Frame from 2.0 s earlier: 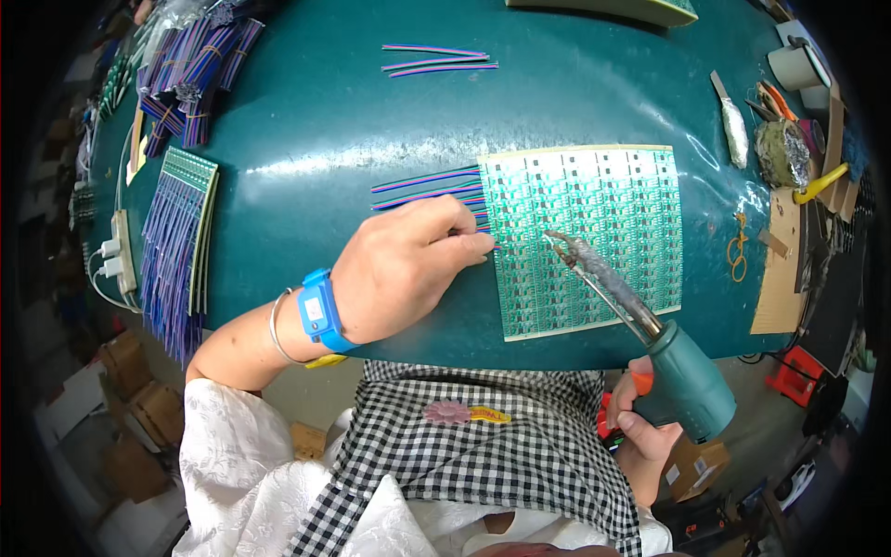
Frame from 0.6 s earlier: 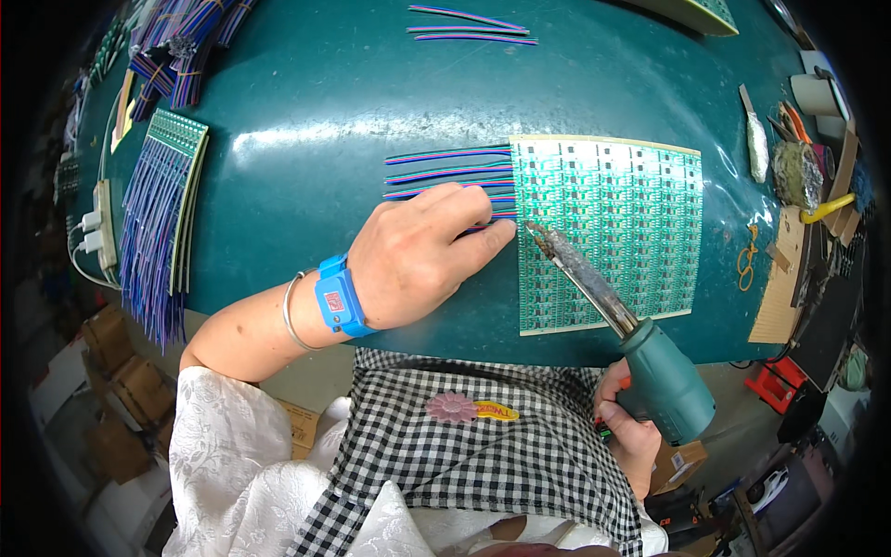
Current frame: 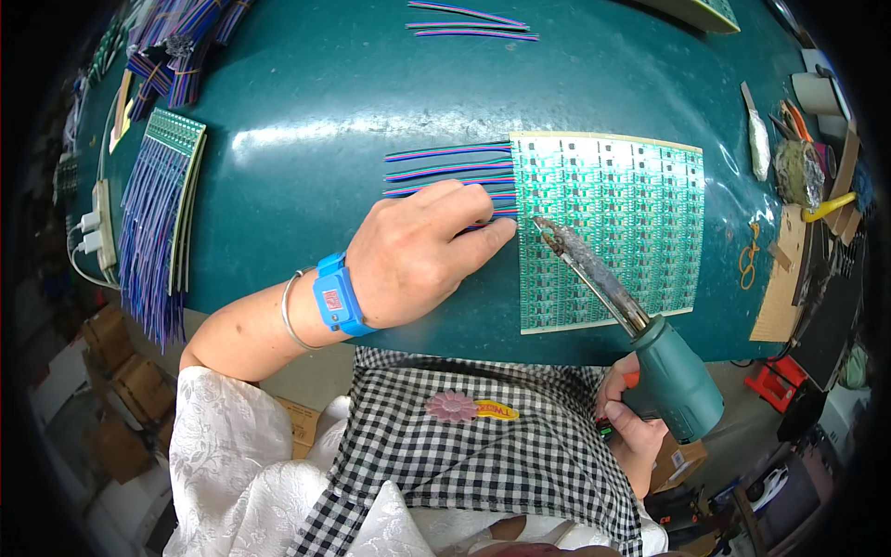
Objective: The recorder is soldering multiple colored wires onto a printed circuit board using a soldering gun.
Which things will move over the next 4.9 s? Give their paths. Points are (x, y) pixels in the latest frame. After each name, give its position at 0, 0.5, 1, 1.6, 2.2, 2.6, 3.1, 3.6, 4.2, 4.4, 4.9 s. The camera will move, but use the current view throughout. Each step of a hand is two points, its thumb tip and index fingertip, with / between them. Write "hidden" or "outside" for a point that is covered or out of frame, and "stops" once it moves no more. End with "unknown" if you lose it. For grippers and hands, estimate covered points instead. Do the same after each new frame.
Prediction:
green soldering gun: (664, 358) (662, 359) (654, 358) (658, 362) (663, 362) (665, 359) (655, 363) (672, 361) (674, 359) (692, 356) (835, 355)
multicolored ribbon wire: (475, 226) (476, 225) (476, 225) (480, 228) (506, 216) (507, 216) (507, 215) (507, 215) (411, 208) stops
right hand: (601, 413)/(612, 383) (592, 408)/(608, 387) (592, 403)/(611, 367) (593, 414)/(604, 388) (599, 410)/(617, 372) (603, 409)/(619, 366) (591, 413)/(604, 393) (610, 411)/(624, 375) (612, 413)/(624, 366) (624, 407)/(645, 348) (793, 373)/(816, 329)

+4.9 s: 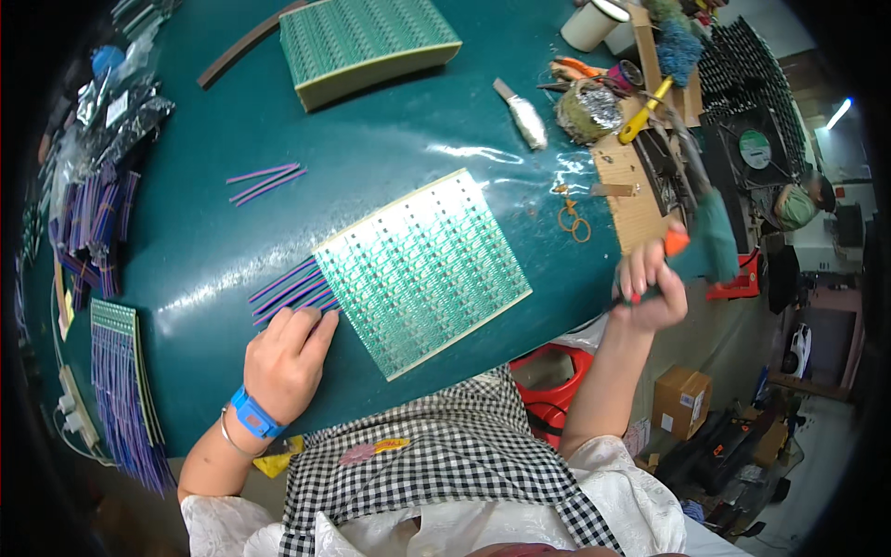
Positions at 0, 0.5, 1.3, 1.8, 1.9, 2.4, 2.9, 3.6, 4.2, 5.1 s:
green soldering gun: (707, 220) (709, 200) (562, 341) (527, 364) (525, 364) (521, 363) (525, 357) (522, 355) (519, 353) (527, 346)
multicolored ribbon wire: (270, 188) (270, 188) (300, 271) (326, 327) stops
left hand: (316, 338)/(332, 315) (259, 217)/(254, 213) (324, 314)/(335, 293) (327, 346)/(341, 323) stops
right hand: (669, 271)/(671, 218) (662, 257)/(680, 214) (529, 406)/(517, 350) (497, 424)/(501, 414) (495, 423)/(499, 413) (491, 421)/(493, 412) (493, 419)/(495, 398) (491, 418)/(487, 376) (497, 420)/(488, 387) (499, 415)/(486, 369)

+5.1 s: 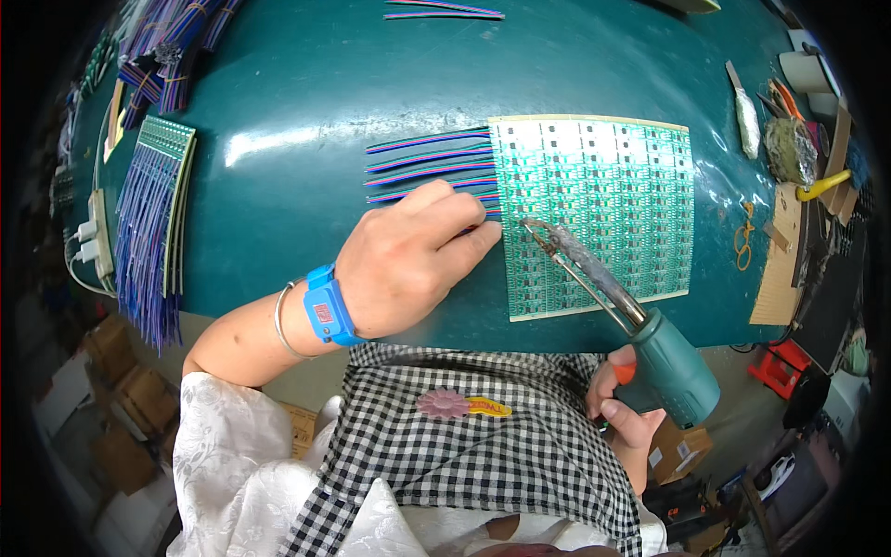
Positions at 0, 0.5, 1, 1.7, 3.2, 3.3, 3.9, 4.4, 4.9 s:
green soldering gun: (665, 351) (701, 340) (707, 344) (705, 346) (652, 357) (652, 357) (661, 355) (660, 354) (648, 354)
multicolored ribbon wire: (471, 226) (391, 212) stops
multicolored ribbon wire: (443, 15) (443, 15) (481, 30) hidden (488, 228) stops
left hand: (458, 251)/(487, 230) (434, 252)/(460, 235) (474, 26)/(467, 19) (484, 114)/(501, 98) (451, 262)/(490, 240) (452, 263)/(490, 241) (452, 269)/(488, 243) (459, 265)/(490, 242) (459, 263)/(489, 243)
right hand: (601, 409)/(611, 352) (637, 401)/(652, 334) (644, 398)/(663, 332) (641, 404)/(658, 336) (596, 411)/(604, 374) (594, 412)/(601, 377) (602, 414)/(610, 364) (598, 414)/(607, 357) (592, 409)/(601, 360)

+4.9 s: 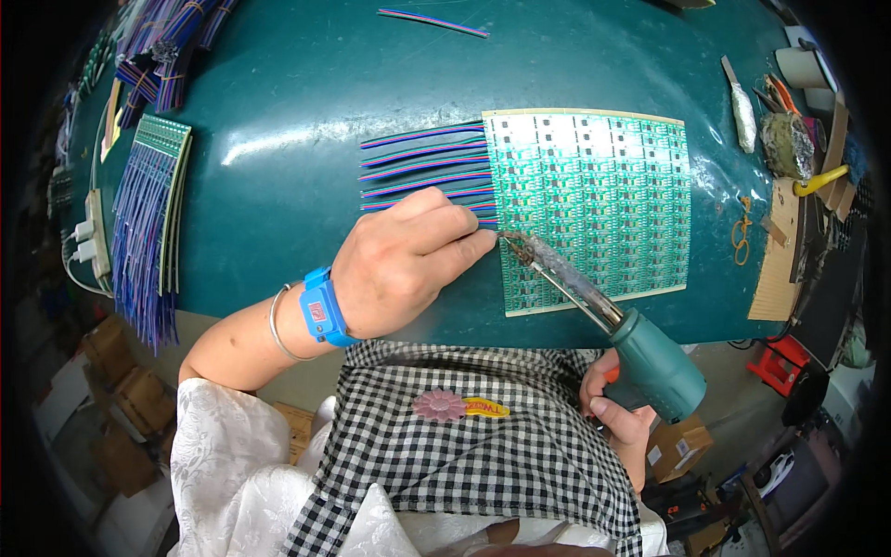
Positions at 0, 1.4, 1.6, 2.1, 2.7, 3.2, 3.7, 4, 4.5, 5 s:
green soldering gun: (646, 350) (652, 359) (644, 354) (656, 357) (660, 358) (670, 355) (696, 307) (700, 280) (706, 260) (691, 337)
multicolored ribbon wire: (486, 226) (484, 227) (484, 226) (484, 227) (483, 227) (485, 226) (418, 166) (418, 167) (407, 189) (403, 188)
left hand: (455, 257)/(485, 237) (449, 253)/(486, 239) (448, 255)/(485, 238) (451, 257)/(487, 238) (454, 254)/(487, 240) (451, 255)/(484, 238) (465, 250)/(483, 239) (463, 244)/(480, 236) (473, 243)/(487, 231) (461, 247)/(484, 238)
right hand: (591, 405)/(599, 355) (593, 410)/(606, 365) (587, 409)/(597, 362) (596, 413)/(607, 358) (599, 412)/(612, 355) (608, 412)/(617, 346) (624, 377)/(643, 291) (634, 362)/(641, 272) (641, 345)/(651, 258) (627, 399)/(640, 325)

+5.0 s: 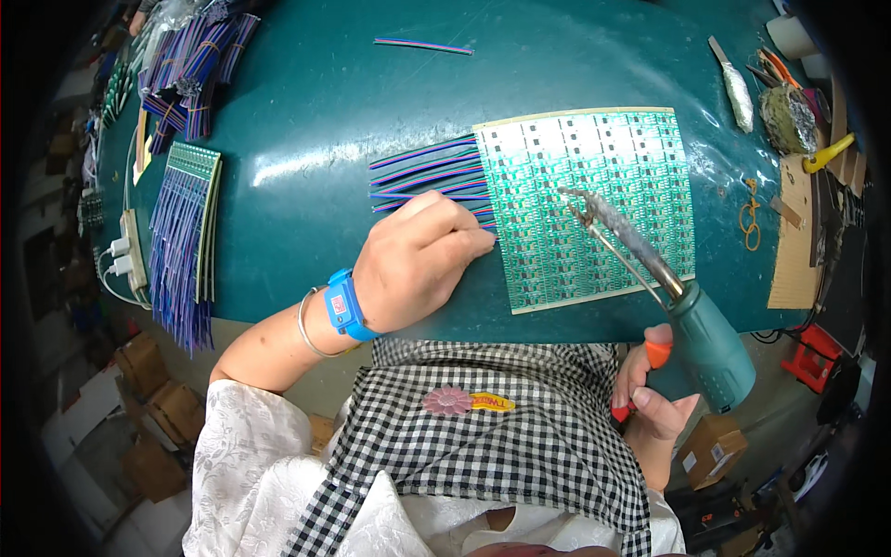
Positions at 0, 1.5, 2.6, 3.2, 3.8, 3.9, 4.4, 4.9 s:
green soldering gun: (700, 327) (706, 314) (670, 346) (685, 336) (701, 244) (697, 226) (736, 256) (739, 248)
green circuit board panel: (590, 207) (590, 207) (590, 207) (590, 207) (579, 192) (574, 185) stops
multicolored ribbon wire: (401, 196) (471, 226) (483, 236) (484, 236) (414, 221) stops
multicolored ribbon wire: (423, 46) (423, 46) (423, 46) (423, 46) (423, 46) (423, 46) (423, 46) (451, 57)
left hand: (469, 250)/(486, 239) (456, 273)/(482, 249) (459, 266)/(493, 245) (459, 267)/(493, 244) (423, 240)/(450, 225) (404, 230)/(430, 215) (382, 82)/(391, 67) (438, 64)/(438, 55)
right hand: (637, 393)/(649, 318) (640, 382)/(657, 299) (625, 409)/(630, 351) (634, 403)/(635, 338) (638, 333)/(644, 234) (635, 319)/(639, 222) (673, 332)/(678, 239) (687, 329)/(689, 235)

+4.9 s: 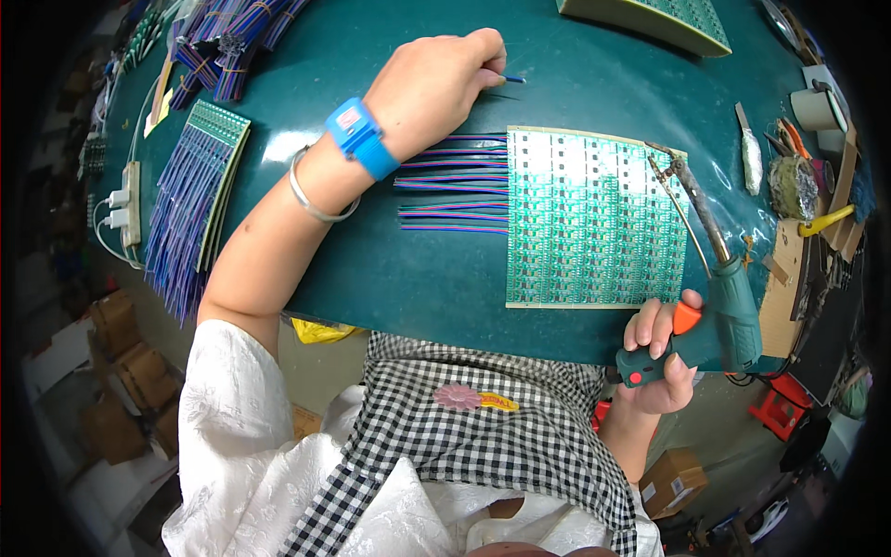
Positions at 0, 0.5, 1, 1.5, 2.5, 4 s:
green soldering gun: (731, 297) (708, 336) (674, 359) (672, 363) (678, 345) (653, 280)
multicolored ribbon wire: (507, 78) (469, 229) (495, 233) (500, 238) (517, 286) (518, 355)
left hand: (492, 82)/(493, 73) (467, 243)/(490, 235) (460, 255)/(482, 243) (473, 260)/(493, 246) (494, 282)/(507, 274) (551, 338)/(552, 326)
right hand: (677, 360)/(689, 279) (647, 397)/(660, 320) (616, 415)/(630, 348) (615, 412)/(631, 348) (599, 396)/(628, 329) (567, 336)/(605, 279)

